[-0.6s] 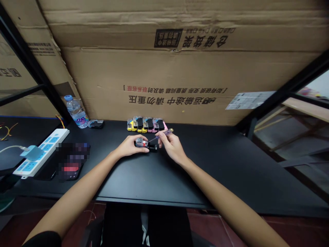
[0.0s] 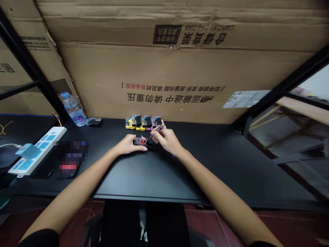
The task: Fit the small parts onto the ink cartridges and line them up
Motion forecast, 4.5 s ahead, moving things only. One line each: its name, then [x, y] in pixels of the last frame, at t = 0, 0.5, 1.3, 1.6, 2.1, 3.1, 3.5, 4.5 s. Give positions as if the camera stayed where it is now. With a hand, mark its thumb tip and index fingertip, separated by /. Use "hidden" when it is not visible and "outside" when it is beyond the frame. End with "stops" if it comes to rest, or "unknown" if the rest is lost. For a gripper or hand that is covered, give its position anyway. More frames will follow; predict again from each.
black and clear ink cartridge with red spot: [141, 141] [141, 142] [140, 139] [140, 138] [140, 137] [132, 131] [132, 130] [143, 130]
purple precision screwdriver: [155, 132] [156, 134] [158, 134] [158, 135] [161, 135] [158, 136] [164, 128] [153, 135]
left hand: [148, 149]/[146, 143] [148, 149]/[146, 143] [147, 146]/[145, 140] [147, 145]/[145, 139] [146, 144]/[144, 135] [136, 135]/[133, 131] [137, 133]/[133, 124] [143, 133]/[143, 129]
right hand: [150, 132]/[151, 136] [148, 132]/[154, 137] [149, 132]/[155, 139] [148, 132]/[156, 140] [155, 129]/[159, 137] [151, 134]/[152, 138] [159, 129]/[158, 134] [147, 136]/[148, 136]

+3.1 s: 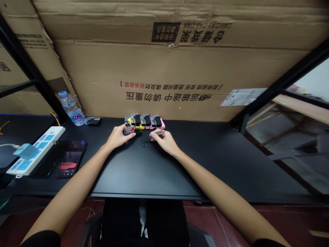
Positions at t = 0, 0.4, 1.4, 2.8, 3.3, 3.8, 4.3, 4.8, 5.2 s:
black and clear ink cartridge with red spot: [131, 130] [131, 129] [142, 129] [143, 130] [141, 129] [128, 127] [133, 130] [135, 130] [138, 133]
purple precision screwdriver: [157, 134] [163, 126] [152, 133] [155, 135] [155, 134] [152, 144] [151, 149] [155, 143] [155, 142]
left hand: [135, 133]/[132, 130] [137, 132]/[132, 122] [142, 132]/[142, 127] [144, 135]/[144, 130] [143, 136]/[140, 130] [134, 132]/[127, 128] [138, 136]/[134, 127] [140, 135]/[138, 128] [143, 138]/[142, 130]
right hand: [150, 132]/[151, 136] [158, 127]/[157, 132] [146, 135]/[147, 135] [148, 133]/[147, 137] [148, 133]/[148, 136] [145, 145]/[145, 144] [148, 147]/[145, 146] [147, 140]/[143, 138] [147, 139]/[146, 139]

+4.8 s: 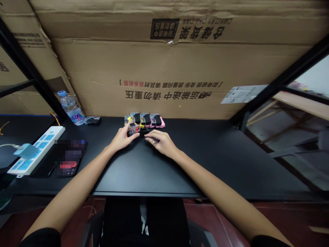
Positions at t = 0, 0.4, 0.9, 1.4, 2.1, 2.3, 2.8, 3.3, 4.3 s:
black and clear ink cartridge with red spot: [135, 129] [138, 132] [138, 133] [138, 133] [130, 129] [131, 131] [134, 135] [139, 138] [139, 139]
left hand: [140, 134]/[138, 126] [143, 136]/[142, 128] [143, 138]/[142, 130] [143, 138]/[143, 131] [131, 131]/[134, 129] [126, 133]/[134, 132] [133, 135]/[137, 134] [143, 140]/[143, 139] [144, 141]/[143, 139]

